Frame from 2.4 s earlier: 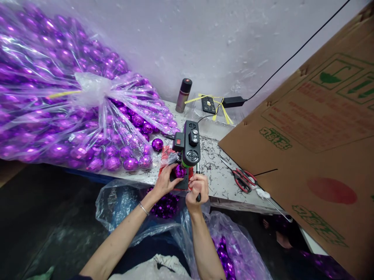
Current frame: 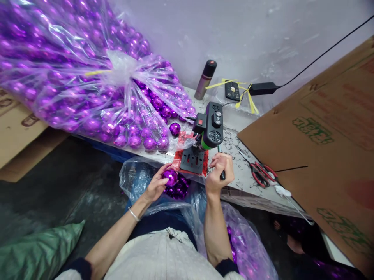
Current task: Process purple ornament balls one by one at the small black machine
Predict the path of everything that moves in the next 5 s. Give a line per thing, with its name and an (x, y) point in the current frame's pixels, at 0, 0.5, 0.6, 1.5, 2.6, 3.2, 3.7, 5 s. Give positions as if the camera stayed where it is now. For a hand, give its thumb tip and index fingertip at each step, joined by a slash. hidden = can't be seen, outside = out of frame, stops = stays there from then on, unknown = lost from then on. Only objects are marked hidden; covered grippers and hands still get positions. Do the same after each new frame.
purple ornament ball: (170, 177) (172, 175) (172, 175) (171, 173) (162, 163) (163, 165) (165, 163) (178, 159)
left hand: (169, 179)/(172, 164) (175, 183)/(174, 166) (175, 182)/(174, 166) (175, 177)/(173, 165) (158, 158)/(167, 160) (159, 158)/(167, 162) (164, 162)/(168, 160) (182, 165)/(177, 153)

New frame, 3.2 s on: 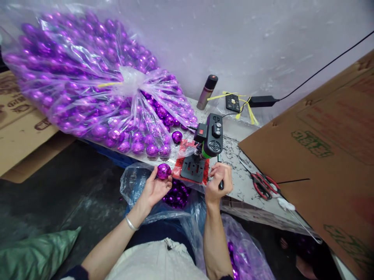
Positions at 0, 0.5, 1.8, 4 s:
purple ornament ball: (164, 172) (166, 170) (178, 167) (222, 243)
black machine lever handle: (221, 180) (221, 180) (226, 177) (226, 173)
left hand: (161, 165)/(168, 169) (165, 169)/(169, 167) (182, 173)/(178, 160) (166, 149)/(166, 149)
right hand: (221, 169)/(209, 176) (222, 169)/(210, 176) (224, 164)/(215, 175) (239, 238)/(232, 238)

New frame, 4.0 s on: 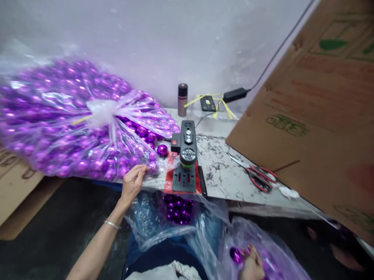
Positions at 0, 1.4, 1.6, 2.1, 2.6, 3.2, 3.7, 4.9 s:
purple ornament ball: (236, 254) (225, 244) (225, 244) hidden hidden hidden hidden hidden
purple ornament ball: (162, 150) (178, 172) (181, 172) (185, 175) stops
black machine lever handle: (202, 181) (202, 181) (202, 181) (202, 181) (202, 181) (200, 190) (201, 191) (207, 186)
left hand: (148, 168)/(150, 168) (183, 176)/(177, 166) (184, 177)/(178, 166) (188, 182)/(183, 170) (191, 180)/(186, 166) stops
right hand: (252, 243)/(246, 244) (201, 207)/(197, 201) (204, 208)/(200, 200) (206, 206)/(202, 198) (207, 195)/(211, 183) (197, 185)/(190, 186) (197, 188)/(193, 191) (201, 176)/(195, 186)

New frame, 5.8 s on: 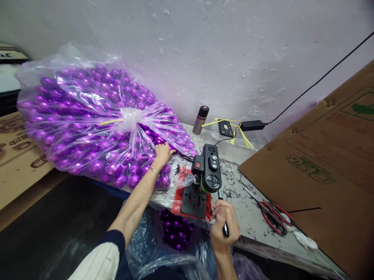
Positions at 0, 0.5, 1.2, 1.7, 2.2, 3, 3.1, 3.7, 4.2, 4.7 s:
purple ornament ball: hidden (173, 169) (196, 198) (196, 195) (196, 195) (197, 194) (196, 195) hidden hidden hidden
purple ornament ball: hidden hidden (178, 159) (178, 159) (178, 159) (178, 159) (178, 159) (177, 158) (180, 182) (197, 194)
black machine lever handle: (224, 222) (227, 220) (230, 220) (229, 222) (218, 222) (218, 220) (224, 221) (224, 221) (229, 217) (228, 221)
left hand: (173, 150)/(167, 146) (175, 171)/(172, 161) (199, 206)/(197, 189) (199, 201)/(196, 187) (199, 200)/(196, 187) (200, 199)/(196, 186) (200, 201)/(197, 187) (181, 161)/(178, 155) (183, 188)/(179, 175) (197, 202)/(194, 186)
right hand: (221, 208)/(213, 220) (223, 205)/(214, 215) (225, 204)/(216, 214) (224, 205)/(215, 214) (216, 214)/(207, 217) (218, 213)/(208, 218) (223, 207)/(213, 216) (222, 207)/(212, 216) (225, 201)/(216, 212) (224, 205)/(215, 213)

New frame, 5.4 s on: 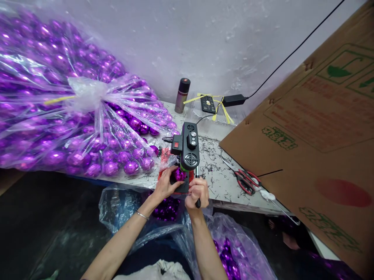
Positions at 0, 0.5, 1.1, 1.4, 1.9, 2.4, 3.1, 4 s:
purple ornament ball: (179, 174) (181, 174) (176, 191) hidden hidden hidden hidden hidden
purple ornament ball: (154, 151) (154, 151) (154, 151) (156, 156) (159, 166) (177, 173) stops
black machine lever handle: (198, 195) (198, 193) (205, 193) (202, 193) (207, 192) (208, 191) (203, 195) (198, 194)
left hand: (181, 180)/(178, 167) (182, 181)/(178, 167) (176, 200)/(170, 178) (159, 145)/(155, 145) (165, 173)/(159, 155) (181, 180)/(176, 165) (183, 178)/(180, 166) (183, 177)/(180, 166)
right hand: (197, 189)/(188, 193) (198, 189)/(189, 193) (203, 179)/(194, 190) (200, 182)/(191, 192) (203, 178)/(194, 189) (205, 177)/(196, 188) (200, 183)/(191, 191) (197, 189)/(188, 192)

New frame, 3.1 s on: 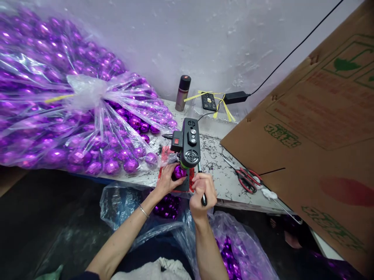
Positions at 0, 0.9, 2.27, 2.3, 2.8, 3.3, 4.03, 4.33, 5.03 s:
purple ornament ball: hidden hidden (151, 137) (151, 140) (167, 173) (178, 176) (173, 181) (169, 184) (169, 189)
black machine lever handle: (203, 193) (198, 192) (203, 192) (204, 192) (209, 188) (210, 189) (209, 190) (209, 186) (209, 186)
left hand: (184, 176)/(180, 165) (183, 176)/(180, 164) (156, 144)/(151, 133) (156, 144)/(152, 133) (172, 175)/(167, 163) (179, 182)/(177, 168) (174, 188)/(170, 176) (170, 192)/(166, 180) (170, 195)/(169, 180)
right hand: (200, 182)/(191, 189) (197, 187)/(188, 191) (201, 181)/(191, 190) (201, 180)/(192, 189) (206, 172)/(197, 186) (206, 173)/(196, 186) (200, 176)/(197, 179) (188, 182)/(191, 177) unknown

